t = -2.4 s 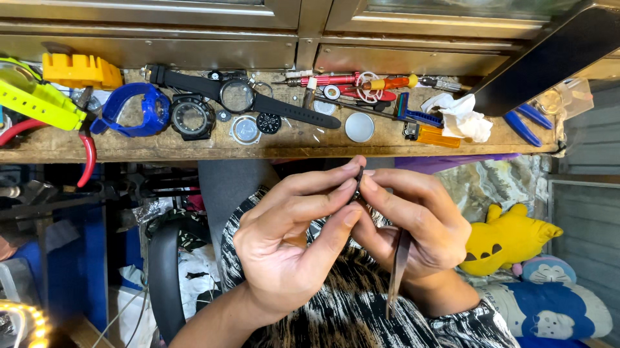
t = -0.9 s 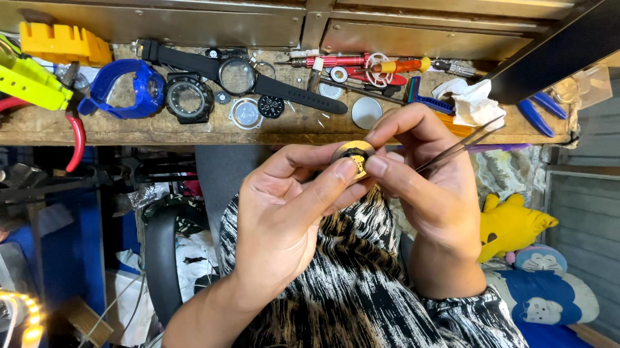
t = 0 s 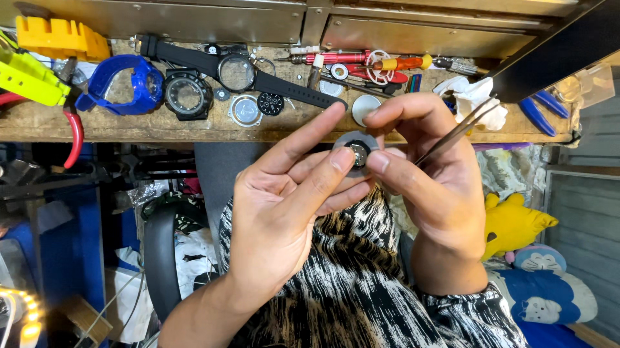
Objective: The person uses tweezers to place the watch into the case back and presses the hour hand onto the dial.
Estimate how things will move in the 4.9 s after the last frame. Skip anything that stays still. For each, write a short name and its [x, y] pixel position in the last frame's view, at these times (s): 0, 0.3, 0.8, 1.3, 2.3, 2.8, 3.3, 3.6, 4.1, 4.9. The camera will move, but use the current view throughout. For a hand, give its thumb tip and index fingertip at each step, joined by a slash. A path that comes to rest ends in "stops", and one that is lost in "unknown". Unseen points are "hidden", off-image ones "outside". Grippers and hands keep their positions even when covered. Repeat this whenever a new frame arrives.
metal tweezers: [455, 133] [459, 164] [466, 220] [479, 237] [466, 240] [447, 211] [424, 132] [404, 120] [376, 131] [367, 139]
black watch dial with movement: [356, 155] [354, 155] [382, 170] [393, 180] [398, 186] [370, 168] [338, 141] [326, 130] [308, 136] [300, 136]
left hand: [342, 164]/[336, 110] [339, 162]/[343, 120] [371, 200]/[374, 144] [385, 202]/[387, 154] [393, 207]/[392, 171] [365, 177]/[364, 153] [330, 157]/[324, 119] [321, 143]/[312, 105] [308, 148]/[306, 114] [303, 155]/[296, 116]
right hand: [372, 156]/[375, 122] [387, 155]/[365, 144] [412, 179]/[397, 153] [418, 192]/[406, 164] [431, 198]/[413, 183] [385, 169]/[380, 158] [352, 137]/[356, 126] [343, 127]/[349, 124] [326, 139]/[331, 120] [316, 145]/[327, 134]

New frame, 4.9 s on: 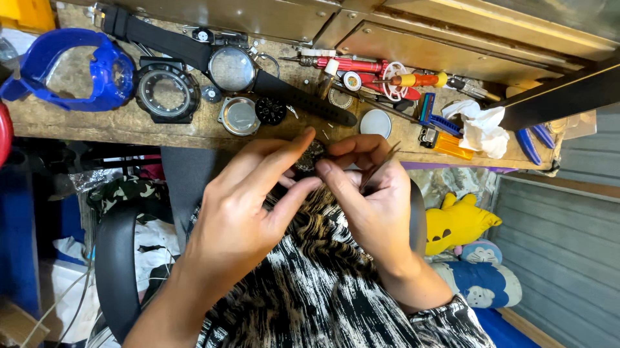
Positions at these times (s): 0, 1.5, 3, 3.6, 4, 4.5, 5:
metal tweezers: [382, 164] [368, 150] [360, 140] [335, 137] [339, 136] [334, 139] [345, 135]
black watch dial with movement: [309, 157] [295, 133] [285, 131] [276, 129] [277, 129] [277, 128] [287, 124]
left hand: [314, 182]/[311, 138] [297, 149]/[280, 120] [291, 149]/[270, 120] [274, 149]/[258, 116] [271, 149]/[257, 118] [274, 149]/[255, 115] [289, 143]/[267, 115]
right hand: [324, 165]/[337, 154] [367, 155]/[363, 143] [356, 148]/[348, 133] [330, 144]/[320, 126] [333, 143]/[325, 122] [322, 144]/[313, 126] [339, 143]/[332, 125]

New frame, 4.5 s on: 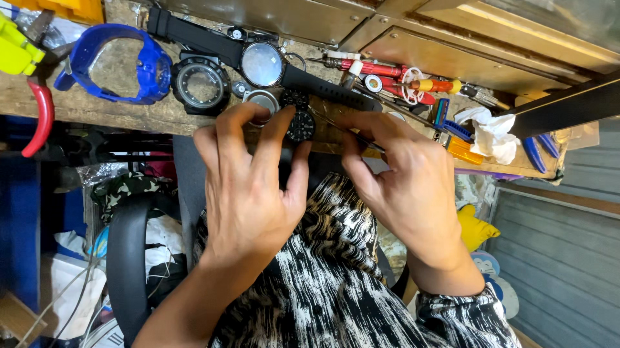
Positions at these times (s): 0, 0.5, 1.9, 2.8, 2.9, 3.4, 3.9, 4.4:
metal tweezers: [360, 136] [371, 132] [369, 150] [391, 150] [393, 151] [390, 152] [384, 150] [392, 147]
black watch dial with movement: [300, 126] [310, 122] [315, 123] stops
left hand: [302, 144]/[288, 110] [316, 139]/[299, 110] [318, 139]/[303, 114] [318, 140]/[317, 128] [317, 139]/[318, 134] [318, 134]/[324, 133] [321, 118]/[320, 113] [334, 125]/[336, 120]
right hand: [349, 141]/[340, 123] [365, 139]/[358, 123] [358, 149]/[349, 138] [376, 150]/[368, 141] [376, 148]/[370, 140] [377, 152]/[370, 138] [375, 157]/[372, 143] [389, 153]/[379, 141]

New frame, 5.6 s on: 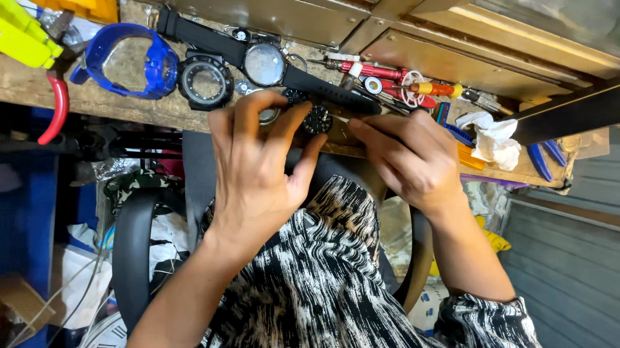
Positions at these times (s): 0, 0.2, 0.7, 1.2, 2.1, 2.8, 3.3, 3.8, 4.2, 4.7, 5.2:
metal tweezers: [358, 124] [354, 124] [364, 129] [363, 130] [362, 129] [362, 118] hidden hidden hidden hidden [431, 151]
left hand: [320, 134]/[307, 109] [316, 135]/[310, 107] [314, 133]/[300, 110] [319, 135]/[305, 106] [321, 136]/[307, 106] [321, 137]/[306, 108] [319, 138]/[306, 109] [319, 137]/[306, 107] [315, 134]/[305, 108] [322, 138]/[307, 113] [329, 140]/[317, 116]
right hand: [368, 140]/[357, 126] [363, 138]/[351, 126] [355, 141]/[346, 127] [355, 141]/[346, 127] [352, 139]/[347, 126] [369, 125]/[364, 116] [353, 136]/[340, 132] [348, 141]/[335, 128] [353, 145]/[334, 131] [363, 146]/[342, 128] [423, 133]/[420, 123]

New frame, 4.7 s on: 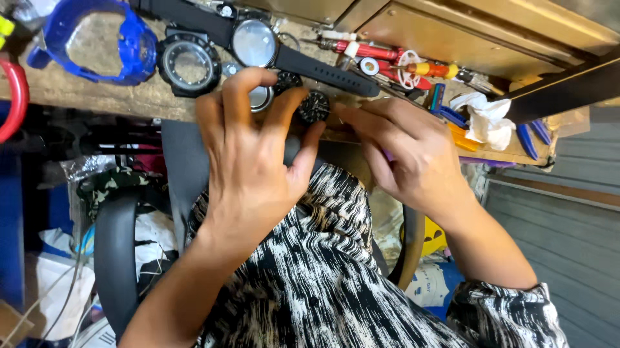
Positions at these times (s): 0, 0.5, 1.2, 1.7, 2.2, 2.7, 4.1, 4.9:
metal tweezers: hidden [431, 130] [436, 104] [436, 138] [429, 151] [413, 151] [443, 139] [416, 134]
black watch dial with movement: [314, 106] [324, 108] [324, 108] [324, 108] [324, 108] [324, 108] [324, 108] [331, 98]
small round watch movement: [369, 67] [369, 67] [391, 65] [358, 116] [354, 123] [350, 125] hidden hidden
left hand: [318, 120]/[302, 94] [325, 123]/[313, 96] [349, 122]/[339, 83] [382, 133]/[381, 115] [379, 138]/[382, 125] [376, 141]/[382, 128] [255, 107]/[269, 84] [326, 109]/[327, 88]
right hand: [363, 128]/[341, 109] [423, 112]/[419, 102] [427, 78]/[426, 64] [397, 127]/[399, 113] [394, 136]/[394, 122] [386, 139]/[389, 127] [406, 124]/[417, 118] [393, 131]/[396, 122]

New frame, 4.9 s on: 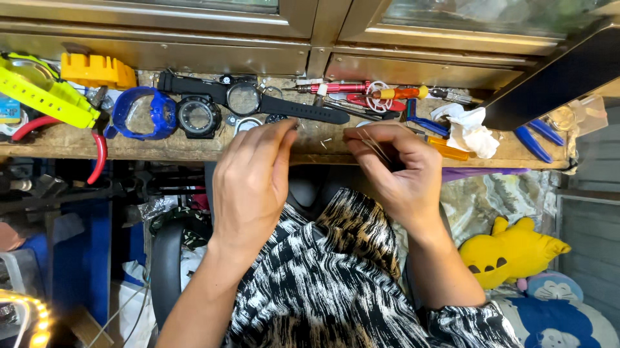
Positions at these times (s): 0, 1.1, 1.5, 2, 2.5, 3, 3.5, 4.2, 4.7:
metal tweezers: [376, 148] [371, 148] [367, 137] [369, 137] [372, 135] [382, 140] [384, 145] [376, 159] [358, 143]
black watch dial with movement: [294, 129] [323, 152] [321, 148] [325, 153] [321, 143] [331, 131] [329, 136] [324, 141] [299, 142]
left hand: [290, 137]/[289, 122] [313, 151]/[326, 146] [321, 159]/[329, 162] [322, 162]/[320, 180] [316, 153]/[315, 162] [327, 155]/[324, 110] [326, 156]/[321, 115] [328, 159]/[321, 121] [307, 160]/[296, 126]
right hand: [356, 148]/[357, 140] [347, 143]/[336, 132] [346, 138]/[341, 129] [340, 151]/[338, 143] [342, 145]/[337, 140] [357, 135]/[356, 129] [354, 142]/[360, 132] [352, 147]/[357, 139] [350, 146]/[348, 128]

